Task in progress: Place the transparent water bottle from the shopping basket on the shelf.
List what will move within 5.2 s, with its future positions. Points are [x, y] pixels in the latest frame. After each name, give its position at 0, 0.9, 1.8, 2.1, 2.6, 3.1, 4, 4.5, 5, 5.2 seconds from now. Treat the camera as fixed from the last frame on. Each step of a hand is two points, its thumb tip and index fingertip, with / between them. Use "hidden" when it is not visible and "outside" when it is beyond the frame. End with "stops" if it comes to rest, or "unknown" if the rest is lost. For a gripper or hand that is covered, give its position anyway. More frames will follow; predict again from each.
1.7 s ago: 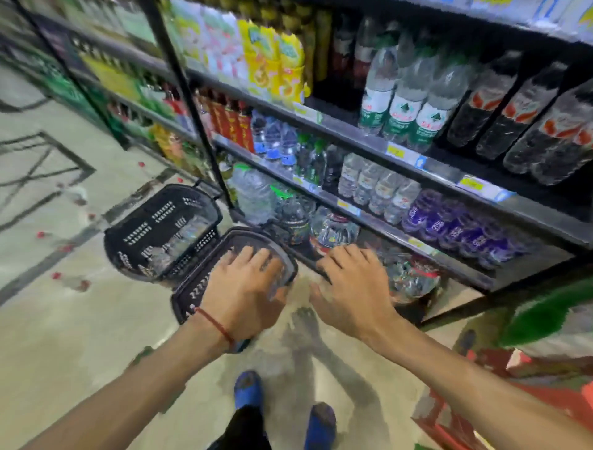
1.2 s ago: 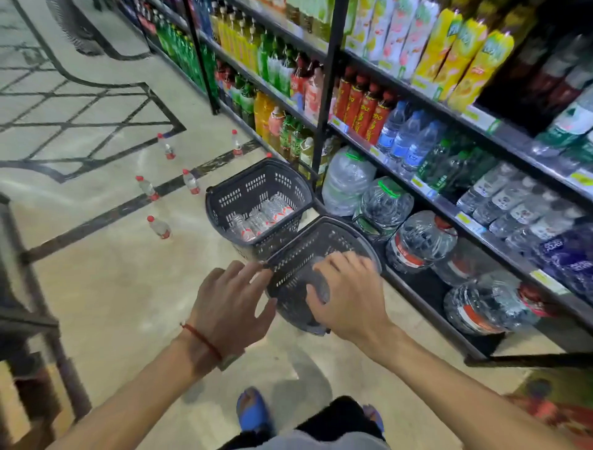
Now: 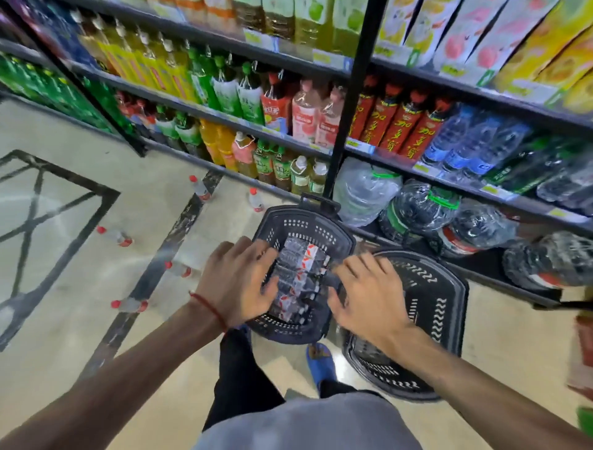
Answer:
clear water bottle with red-white label: hidden [296, 269] [286, 297] [285, 297] [293, 300] [297, 303] [299, 297] [296, 318] outside outside
clear water bottle with red-white label: hidden [299, 277] [299, 277] [299, 277] [299, 277] [301, 283] [298, 270] [291, 269] [318, 346] [347, 395]
left hand: [272, 280]/[264, 263] [289, 251]/[295, 242] [289, 252]/[295, 250] [288, 258]/[295, 256] [291, 267]/[296, 263] [288, 286]/[302, 270] [283, 281]/[291, 263] [278, 286]/[290, 270] [305, 373]/[323, 350] [338, 430]/[353, 402]
right hand: [334, 291]/[343, 278] [310, 289]/[322, 293] [285, 292]/[282, 297] [282, 291]/[278, 296] [284, 290]/[293, 298] [285, 295]/[297, 304] [283, 287]/[297, 296] [286, 304]/[306, 318] [313, 440]/[342, 448] outside

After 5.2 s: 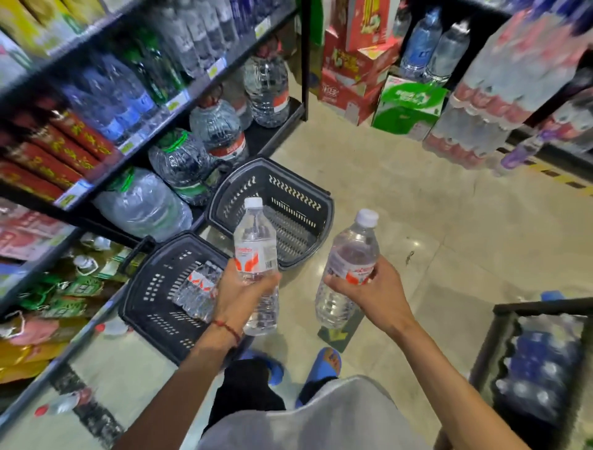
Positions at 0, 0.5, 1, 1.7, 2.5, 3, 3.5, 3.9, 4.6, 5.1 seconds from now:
clear water bottle with red-white label: [348, 269] [404, 133] outside outside outside outside outside outside outside outside
clear water bottle with red-white label: [257, 264] [299, 143] [301, 13] outside outside outside outside outside outside outside
left hand: [276, 279]/[263, 260] [322, 150]/[299, 136] [323, 19]/[303, 7] outside outside outside outside outside outside outside
right hand: [327, 282]/[340, 257] [375, 161]/[391, 135] [374, 10]/[387, 4] outside outside outside outside outside outside outside

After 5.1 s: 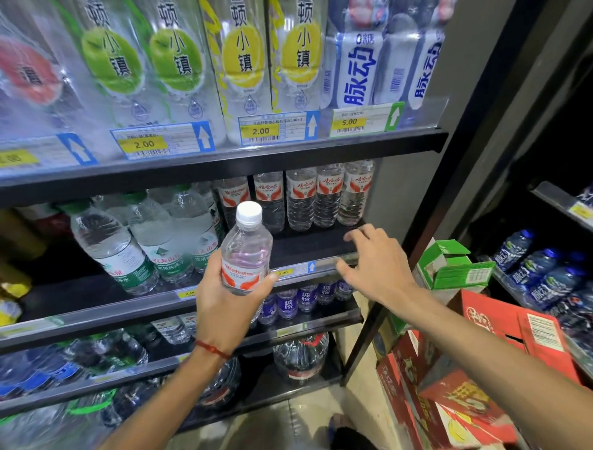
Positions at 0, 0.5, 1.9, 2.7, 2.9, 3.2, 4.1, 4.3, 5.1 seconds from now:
clear water bottle with red-white label: [246, 261] [249, 229] [239, 220] [237, 216] [237, 216] [237, 216] hidden hidden hidden
left hand: [276, 276]/[246, 247] [283, 237]/[242, 214] [257, 236]/[226, 234] [249, 243]/[223, 232] [249, 276]/[234, 257] [217, 349]/[202, 330] unknown
right hand: [336, 257]/[347, 237] [318, 277]/[326, 256] [311, 266]/[306, 248] [304, 273]/[302, 256] [298, 282]/[296, 265] [276, 331]/[281, 317] outside unknown

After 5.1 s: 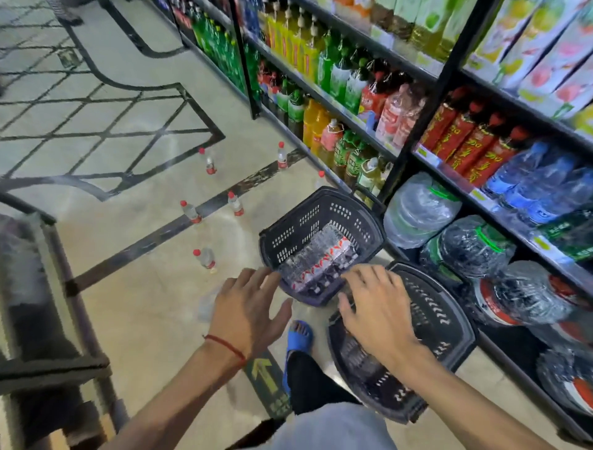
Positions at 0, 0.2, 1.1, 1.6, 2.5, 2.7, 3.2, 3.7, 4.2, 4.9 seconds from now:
clear water bottle with red-white label: hidden hidden [335, 221] [335, 221] [335, 247] [335, 250] [321, 256] stops
clear water bottle with red-white label: hidden hidden [343, 233] [343, 233] [343, 233] [343, 233] [343, 233] [342, 242] [339, 238] [331, 209]
left hand: [286, 299]/[274, 280] [289, 232]/[284, 217] [320, 163]/[329, 157] [340, 171]/[345, 172] [327, 214]/[330, 218] [325, 215]/[328, 218] [324, 220]/[325, 221] [330, 242]/[345, 236] [327, 244]/[334, 234] [320, 223]/[330, 209]
right hand: [346, 296]/[348, 283] [341, 250]/[347, 241] [341, 206]/[350, 215] [336, 209]/[340, 214] [336, 238]/[329, 245] [337, 240]/[329, 244] [314, 246]/[320, 259] [316, 248]/[328, 258] [317, 248]/[327, 262] [310, 244]/[327, 254]

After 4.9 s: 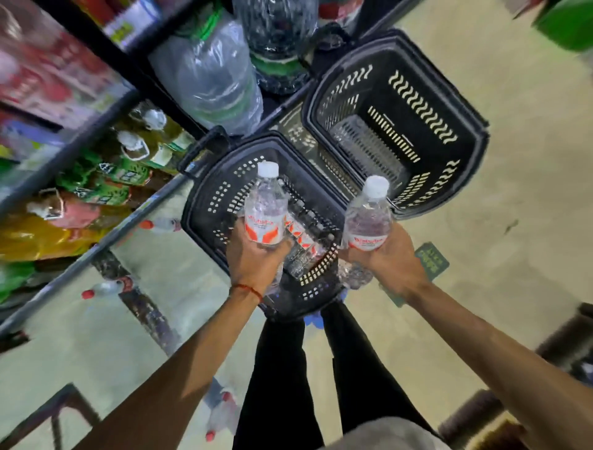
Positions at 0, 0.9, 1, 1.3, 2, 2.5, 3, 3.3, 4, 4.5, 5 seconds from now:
clear water bottle with red-white label: [365, 232] outside outside outside hidden hidden hidden hidden hidden hidden hidden
clear water bottle with red-white label: [265, 221] [366, 220] [452, 225] outside hidden hidden hidden hidden hidden hidden outside
left hand: [293, 241]/[256, 221] [414, 275]/[359, 215] [494, 276]/[438, 217] outside unknown
right hand: [343, 259]/[356, 228] outside outside outside unknown

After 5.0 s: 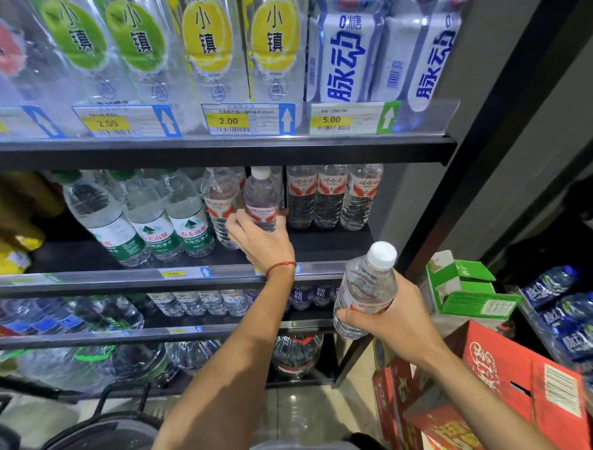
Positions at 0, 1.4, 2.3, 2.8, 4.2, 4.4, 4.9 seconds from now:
clear water bottle with red-white label: [366, 291] [302, 223] [290, 205] [287, 205] hidden hidden hidden
left hand: [281, 222]/[254, 235] [241, 284]/[227, 267] [257, 280]/[244, 266] [237, 308]/[228, 292] unknown
right hand: [340, 318]/[356, 284] [284, 242]/[310, 211] [278, 217]/[305, 222] [279, 307]/[295, 295] unknown

